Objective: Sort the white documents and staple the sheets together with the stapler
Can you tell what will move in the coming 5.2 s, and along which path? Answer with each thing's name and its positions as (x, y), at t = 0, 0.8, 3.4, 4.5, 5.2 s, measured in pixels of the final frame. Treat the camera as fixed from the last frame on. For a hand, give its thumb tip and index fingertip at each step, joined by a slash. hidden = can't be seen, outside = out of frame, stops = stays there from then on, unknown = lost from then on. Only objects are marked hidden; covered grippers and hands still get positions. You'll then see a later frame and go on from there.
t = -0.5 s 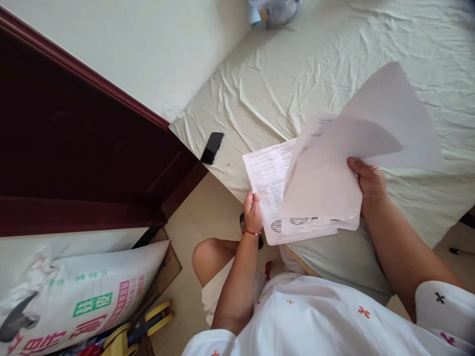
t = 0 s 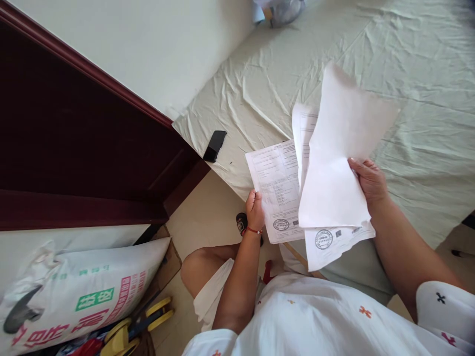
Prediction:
stack of white paper documents: (315, 183) (302, 186) (295, 193) stops
right hand: (345, 160)/(348, 159) (322, 172)/(327, 174) (350, 160)/(352, 160) (315, 182)/(316, 184) (312, 182)/(314, 184)

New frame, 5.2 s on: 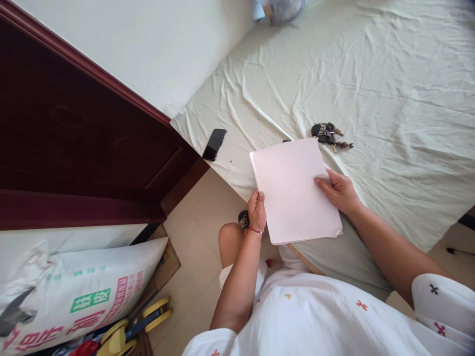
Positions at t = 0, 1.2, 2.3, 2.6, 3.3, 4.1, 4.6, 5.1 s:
stack of white paper documents: (296, 191) (296, 192) (297, 199) (299, 208) (301, 212) (300, 211) (306, 217) (306, 217)
left hand: (262, 192)/(267, 195) (261, 192)/(267, 197) (261, 191)/(266, 191) (260, 191)/(266, 193) (261, 193)/(267, 193) (258, 198)/(267, 195) (274, 209)/(273, 197) (271, 208)/(278, 209)
right hand: (314, 181)/(314, 182) (315, 173)/(313, 162) (266, 156)/(264, 162) (265, 168)/(260, 168) (261, 170)/(258, 174) (315, 164)/(317, 152) (316, 170)/(316, 176) (319, 169)/(319, 174)

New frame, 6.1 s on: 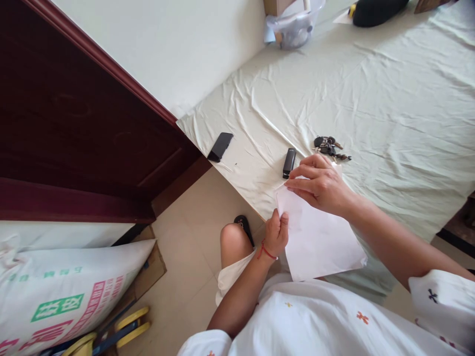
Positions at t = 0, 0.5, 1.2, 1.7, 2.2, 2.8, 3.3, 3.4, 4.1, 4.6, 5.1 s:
stack of white paper documents: (319, 229) (320, 229) (321, 230) (321, 230) (311, 219) (321, 227) (324, 227) (324, 226) (320, 221) (323, 225) (309, 221)
left hand: (287, 213)/(286, 219) (288, 213)/(284, 221) (288, 216)/(286, 224) (287, 215)/(285, 224) (275, 207)/(282, 205) (274, 189)/(276, 193) (277, 180)/(279, 188) (279, 179)/(281, 186) (277, 179)/(291, 169) (278, 181)/(274, 169) (275, 195)/(275, 203)

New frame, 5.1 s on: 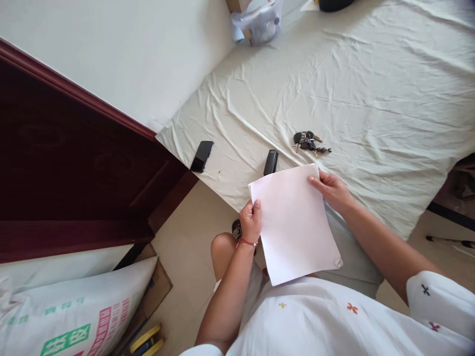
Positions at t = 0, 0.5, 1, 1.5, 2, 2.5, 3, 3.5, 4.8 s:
stack of white paper documents: (295, 222) (295, 221) (295, 220) (291, 218) (281, 207) (280, 207) (278, 207) (278, 208) (292, 211)
left hand: (259, 200)/(262, 207) (260, 201)/(264, 208) (260, 200)/(264, 206) (256, 200)/(260, 203) (242, 199)/(248, 206) (242, 199)/(248, 203) (240, 199)/(245, 199) (240, 199)/(245, 199) (249, 198)/(255, 197)

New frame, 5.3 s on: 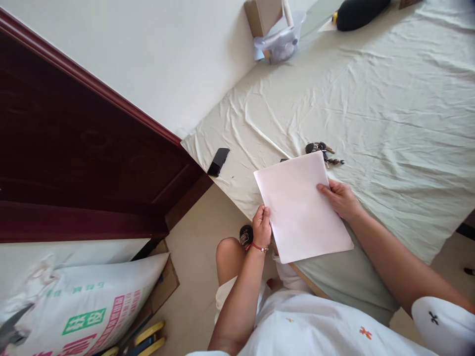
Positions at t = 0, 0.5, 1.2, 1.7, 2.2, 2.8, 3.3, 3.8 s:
right hand: (316, 186)/(310, 185) (316, 186)/(309, 185) (315, 187)/(313, 187) (317, 185)/(316, 184) (327, 182)/(327, 184) (341, 173)/(349, 175) (344, 174)/(352, 174) unknown

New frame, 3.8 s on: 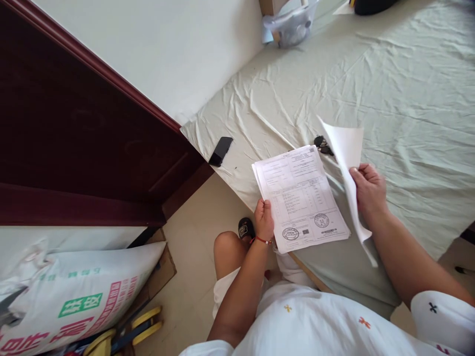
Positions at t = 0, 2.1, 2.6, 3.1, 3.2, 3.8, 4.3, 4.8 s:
stack of white paper documents: (300, 199) (302, 200) (302, 202) (303, 202) (313, 200) stops

